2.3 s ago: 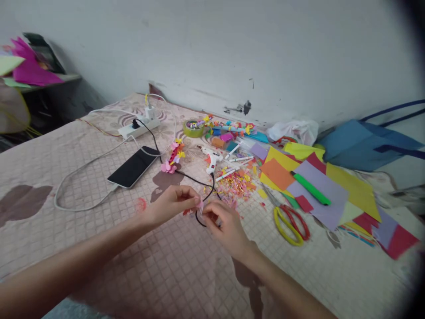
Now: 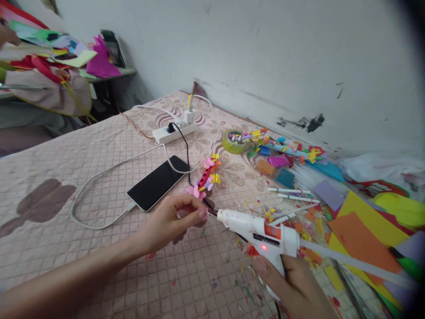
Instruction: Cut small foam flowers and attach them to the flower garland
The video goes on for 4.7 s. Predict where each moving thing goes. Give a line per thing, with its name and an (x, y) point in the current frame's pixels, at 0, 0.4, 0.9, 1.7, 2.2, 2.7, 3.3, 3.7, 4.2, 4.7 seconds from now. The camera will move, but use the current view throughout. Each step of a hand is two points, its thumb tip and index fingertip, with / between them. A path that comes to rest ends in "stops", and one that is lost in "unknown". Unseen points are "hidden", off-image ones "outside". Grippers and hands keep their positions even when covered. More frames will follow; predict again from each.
white hot glue gun: (265, 230) (262, 237) (263, 238) (272, 201) (251, 188) stops
pink foam flower on string with orange tassel: (203, 214) (203, 213) (203, 213) (205, 215) (222, 241) (234, 252) (239, 254) (242, 255) (244, 259) (243, 259)
left hand: (208, 212)/(204, 219) (209, 213)/(204, 219) (208, 212)/(203, 218) (210, 214)/(203, 222) (227, 242)/(222, 247) (236, 250)/(231, 254) (241, 256)/(236, 261) (244, 258)/(238, 262) stops

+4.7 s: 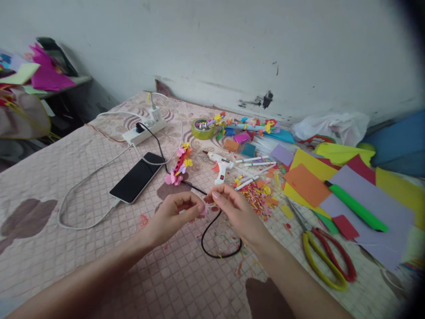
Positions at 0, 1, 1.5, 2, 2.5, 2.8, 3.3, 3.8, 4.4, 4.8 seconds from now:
pink foam flower on string with orange tassel: (206, 209) (204, 211) (201, 208) (200, 207) (200, 208) (200, 204) hidden hidden (178, 216) (194, 207)
left hand: (206, 207)/(204, 215) (204, 209)/(204, 214) (205, 209)/(203, 212) (205, 209)/(203, 210) (203, 212)/(200, 207) (200, 212)/(198, 202) (183, 200)/(179, 206) (172, 208)/(171, 212) (147, 182)/(157, 185) (156, 183)/(162, 187)
right hand: (213, 193)/(210, 198) (205, 209)/(204, 196) (214, 203)/(213, 193) (222, 200)/(220, 189) (223, 192)/(217, 181) (222, 186)/(212, 177) (265, 155)/(252, 146) unknown

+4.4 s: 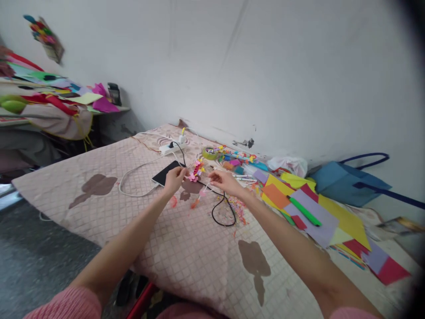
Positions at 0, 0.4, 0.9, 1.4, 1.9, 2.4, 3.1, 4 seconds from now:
pink foam flower on string with orange tassel: (203, 191) (210, 190) (206, 189) (207, 189) (212, 190) (213, 201) (219, 217) (200, 210)
left hand: (187, 170)/(188, 175) (190, 173)/(191, 178) (196, 179)/(195, 180) (204, 181)/(203, 178) (221, 185)/(219, 181) (222, 193)/(220, 187) (197, 172)/(196, 173) (208, 183)/(207, 191)
right hand: (213, 182)/(210, 179) (222, 181)/(218, 180) (219, 178)/(213, 177) (220, 177)/(213, 176) (225, 175)/(220, 174) (242, 177)/(239, 174) (222, 199)/(219, 197) (206, 185)/(207, 191)

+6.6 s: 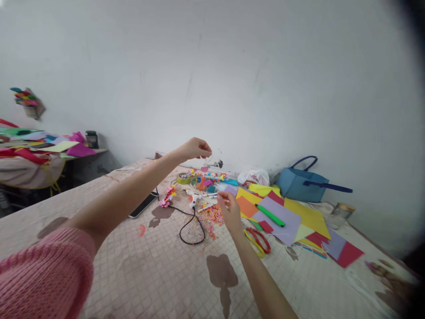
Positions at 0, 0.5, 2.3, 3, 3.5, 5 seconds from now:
pink foam flower on string with orange tassel: (203, 180) (207, 183) (173, 213) stops
left hand: (211, 156)/(210, 155) (218, 156)/(216, 156) (181, 186)/(181, 183) (228, 292)/(228, 283) (223, 257)/(222, 257) (217, 250)/(220, 246)
right hand: (219, 198)/(218, 196) (210, 182)/(211, 187) (229, 217)/(229, 219) (236, 216)/(236, 220) (247, 213)/(247, 218) (242, 208)/(240, 218)

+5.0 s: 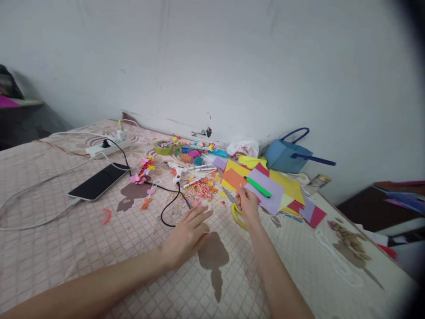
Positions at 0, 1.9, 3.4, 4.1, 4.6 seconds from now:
left hand: (209, 235)/(212, 230) (212, 240)/(216, 244) (214, 242)/(217, 247) stops

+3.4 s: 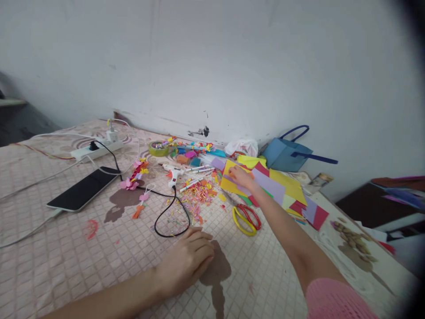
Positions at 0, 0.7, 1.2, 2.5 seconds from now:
yellow foam sheet: (232, 178) (235, 172) hidden (234, 169)
left hand: (214, 257)/(217, 261) (214, 258)/(218, 262) (214, 259)/(219, 264) (207, 248)/(208, 250)

